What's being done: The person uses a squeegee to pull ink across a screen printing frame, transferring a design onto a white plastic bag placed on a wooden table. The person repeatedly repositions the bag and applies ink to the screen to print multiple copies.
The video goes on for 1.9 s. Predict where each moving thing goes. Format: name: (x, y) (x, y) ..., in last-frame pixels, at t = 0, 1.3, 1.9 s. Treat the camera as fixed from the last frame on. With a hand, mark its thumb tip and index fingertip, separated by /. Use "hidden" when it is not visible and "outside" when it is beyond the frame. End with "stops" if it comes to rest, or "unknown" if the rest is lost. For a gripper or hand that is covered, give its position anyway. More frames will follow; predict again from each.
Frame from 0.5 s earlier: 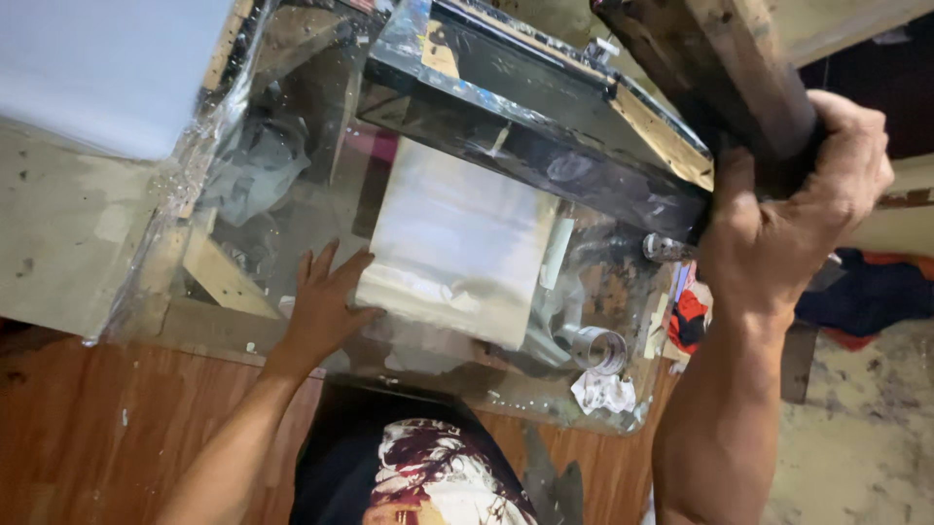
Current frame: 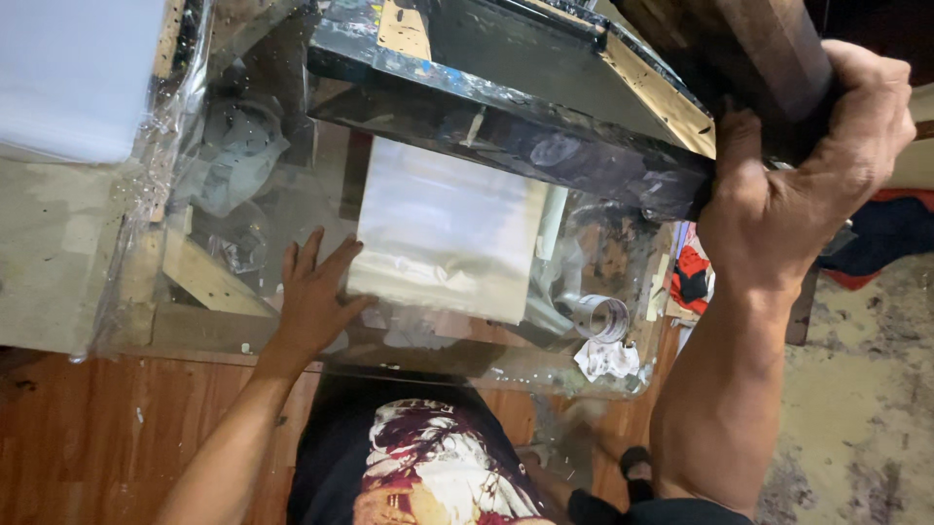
wooden squeegee: (744, 66) (525, 240) (484, 234)
screen printing frame: (511, 80) (479, 160) (485, 170)
left hand: (374, 299)/(360, 245) (396, 341)/(366, 345) (391, 347)/(382, 334)
right hand: (741, 120)/(807, 67) (538, 263)/(534, 223) (491, 261)/(486, 218)

